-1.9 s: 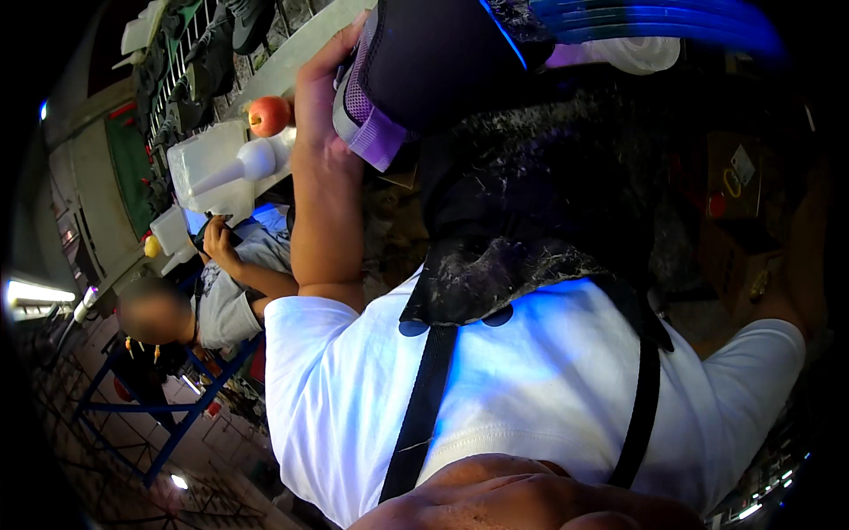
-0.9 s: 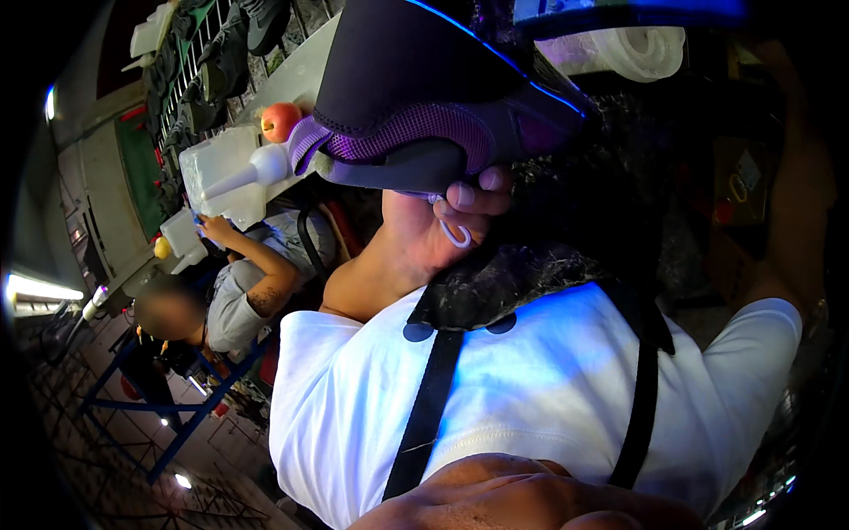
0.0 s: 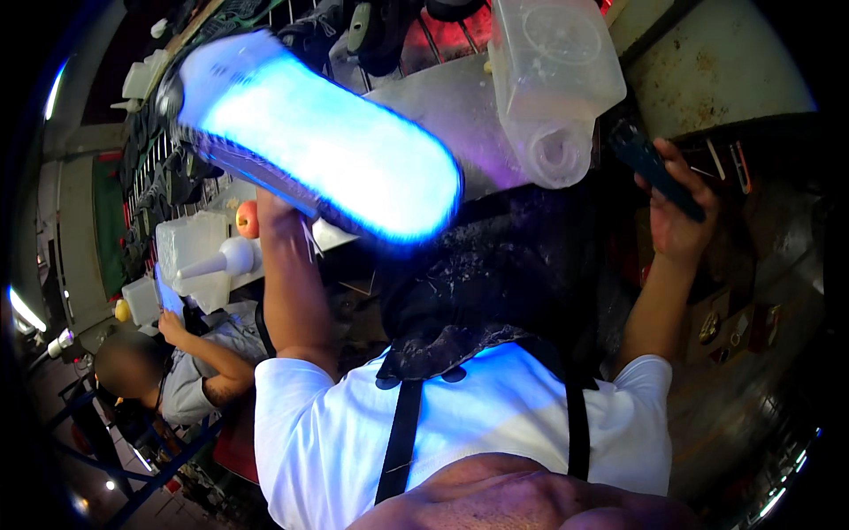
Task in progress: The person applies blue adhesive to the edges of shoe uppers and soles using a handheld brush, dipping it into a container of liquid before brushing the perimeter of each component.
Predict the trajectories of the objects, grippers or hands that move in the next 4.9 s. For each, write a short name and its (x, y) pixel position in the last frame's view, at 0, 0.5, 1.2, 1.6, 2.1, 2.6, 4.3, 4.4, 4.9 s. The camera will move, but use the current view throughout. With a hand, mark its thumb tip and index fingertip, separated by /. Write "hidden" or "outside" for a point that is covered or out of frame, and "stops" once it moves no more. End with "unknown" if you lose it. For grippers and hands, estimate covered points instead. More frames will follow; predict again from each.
dark green glue brush: (659, 172) (656, 187) (653, 204) (648, 193) (635, 178) (620, 187) (569, 144) (586, 149) (458, 186)
gray and black shoe upper: (312, 139) outside outside outside outside outside hidden hidden hidden
gray and black shoe upper: hidden hidden hidden hidden hidden hidden (321, 123) (321, 134) (386, 231)
left hand: (305, 176)/(306, 121) outside outside outside outside (358, 12)/outside (357, 148)/(318, 98) (366, 164)/(332, 121) (374, 265)/(367, 225)
right hand: (658, 196)/(669, 163) (658, 207)/(672, 188) (657, 211)/(657, 202) (651, 209)/(658, 191) (646, 199)/(637, 160) (637, 196)/(635, 168) (573, 148)/(573, 136) (597, 139)/(593, 138) (500, 186)/(477, 184)

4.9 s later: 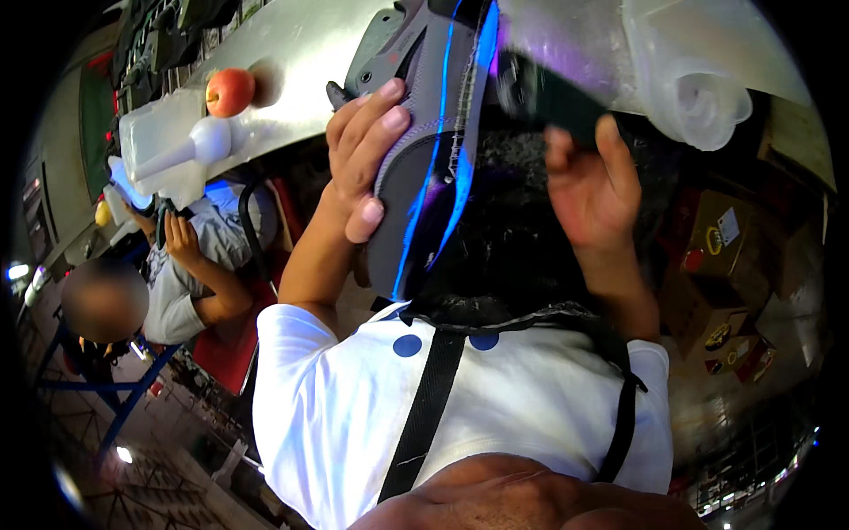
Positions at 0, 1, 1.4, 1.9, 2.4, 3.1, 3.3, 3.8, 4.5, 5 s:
dark green glue brush: (550, 98) (561, 200) (570, 126) (580, 71) (585, 61) (581, 199) (582, 230) (580, 294) (592, 371) (756, 370)
gray and black shoe upper: (427, 139) (422, 140) (422, 133) (428, 121) (427, 119) (437, 151) (441, 154) (456, 174) (483, 175) (582, 98)
left hand: (397, 189)/(396, 125) (430, 183)/(401, 205) (423, 188)/(406, 201) (423, 190)/(410, 219) (415, 201)/(412, 207) (409, 207)/(439, 146) (417, 208)/(442, 136) (419, 165)/(433, 90) (454, 91)/(452, 71) (525, 78)/outside
right hand: (612, 122)/(583, 106) (575, 218)/(566, 172) (572, 143)/(561, 109) (572, 82)/(569, 51) (581, 72)/(579, 36) (594, 220)/(582, 175) (595, 248)/(585, 205) (584, 325)/(597, 273) (599, 402)/(624, 340) (734, 398)/(793, 336)

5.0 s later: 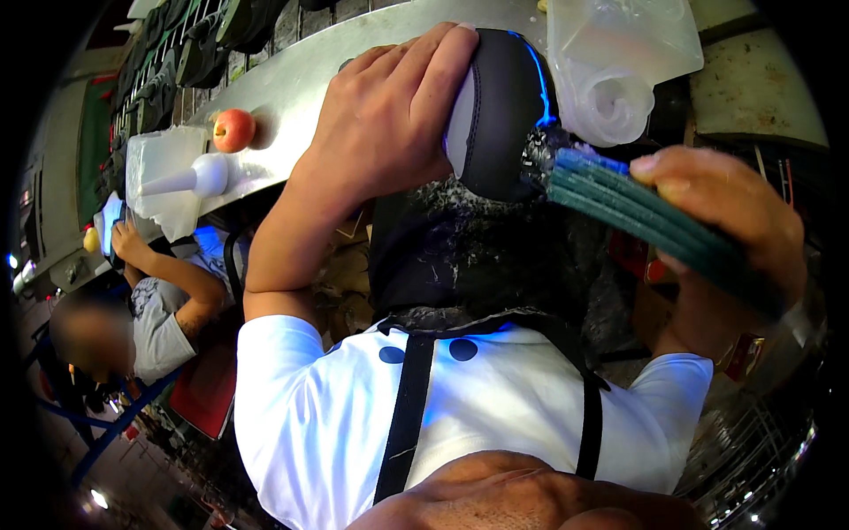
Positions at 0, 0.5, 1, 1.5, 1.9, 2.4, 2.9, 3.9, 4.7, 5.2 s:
dark green glue brush: (657, 223) (719, 117) (640, 10) (645, 13) (632, 30) (571, 77) (523, 84) (629, 86) (656, 138) (574, 85)
gray and black shoe upper: (497, 113) (525, 44) (474, 14) (444, 38) (433, 47) (408, 67) (396, 84) (378, 64) (351, 63) (436, 158)
left hand: (462, 108)/(476, 32) (487, 99)/outside (446, 98)/outside (417, 114)/(446, 15) (428, 112)/outside (425, 87)/outside (418, 69)/outside (383, 113)/(381, 49) (358, 136)/(305, 34) (422, 130)/(413, 33)
right hand: (652, 252)/(676, 186) (729, 112)/(721, 42) (671, 57)/(645, 2) (644, 83)/(623, 33) (639, 58)/(623, 16) (556, 73)/(552, 52) (535, 91)/(520, 52) (681, 106)/(643, 62) (677, 123)/(669, 125) (622, 98)/(574, 78)

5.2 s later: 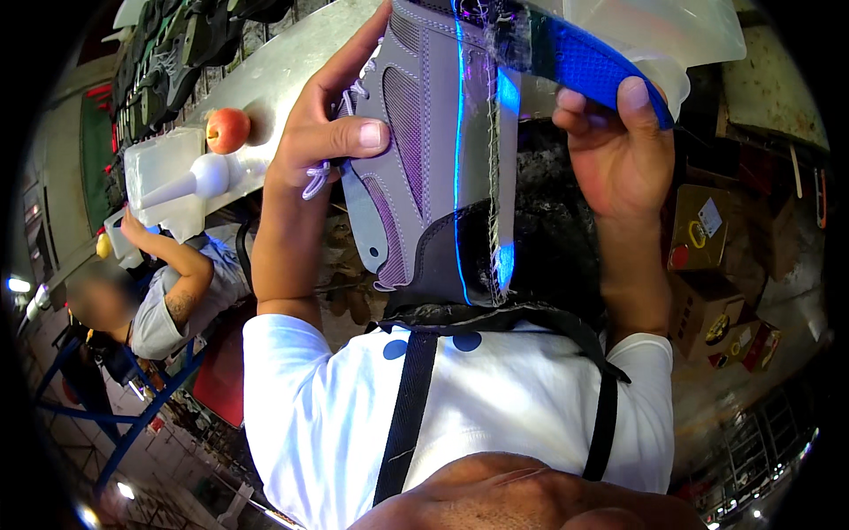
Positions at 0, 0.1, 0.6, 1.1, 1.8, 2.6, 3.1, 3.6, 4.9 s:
dark green glue brush: (590, 64) (577, 98) (623, 126) (561, 164) (505, 163) (520, 74) outside outside (482, 146)
gray and black shoe upper: (431, 152) (429, 154) (413, 163) (379, 164) (332, 164) (345, 127) (314, 95) (330, 111) (316, 121)
left hand: (406, 127)/(400, 11) (402, 134)/(394, 6) (384, 162)/(381, 3) (352, 140)/outside (305, 101)/(313, 11) (264, 68)/(314, 41) (263, 103)/(323, 104) (316, 141)/(377, 139) (253, 90)/(277, 6)
right hand: (647, 81)/(590, 56) (617, 150)/(590, 98) (631, 157)/(621, 91) (581, 196)/(555, 136) (546, 193)/(487, 135) (557, 145)/(501, 84) (571, 49)/outside outside (511, 149)/(469, 89)

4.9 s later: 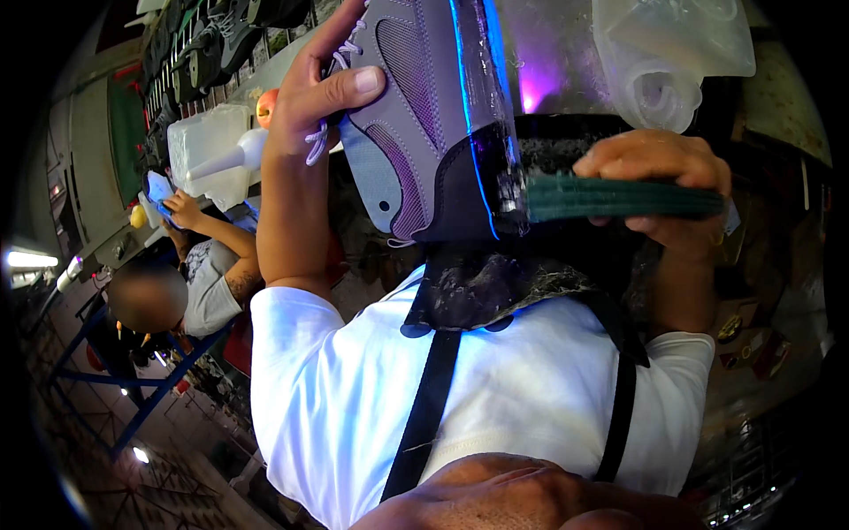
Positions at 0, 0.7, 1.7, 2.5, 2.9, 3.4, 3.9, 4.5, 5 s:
dark green glue brush: (617, 197) (645, 187) (680, 167) (769, 196) (755, 220) (749, 215) (670, 154) (543, 70) (588, 97)
gray and black shoe upper: (431, 119) (435, 130) (426, 70) hidden hidden outside hidden hidden hidden
left hand: (377, 80)/outside (399, 59)/outside (363, 95)/outside unknown
right hand: (635, 202)/(617, 146) (672, 221)/(641, 158) (698, 193)/(674, 141) (773, 234)/(764, 176) (751, 246)/(762, 208) (736, 239)/(752, 199) (688, 171)/(672, 135) (535, 69)/(544, 66) (629, 94)/(605, 81)

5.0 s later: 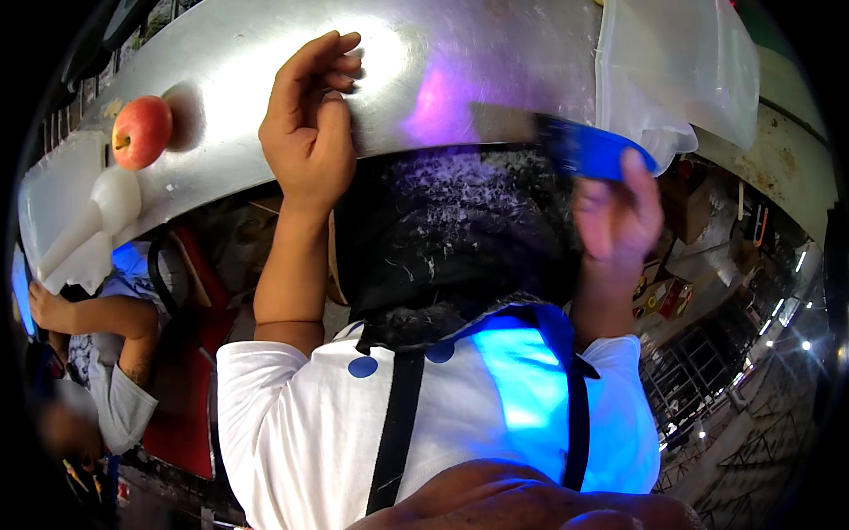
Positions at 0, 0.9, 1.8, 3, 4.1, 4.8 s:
dark green glue brush: (590, 148) (669, 178) (678, 162) (633, 202) (522, 258) (519, 136)
gray and black shoe upper: hidden hidden outside (360, 199) (368, 206) (364, 190)
right hand: (638, 158)/(613, 137) (674, 174)/(671, 159) (685, 166)/(689, 141) (656, 196)/(637, 174) (528, 267)/(521, 227) (520, 150)/(516, 119)

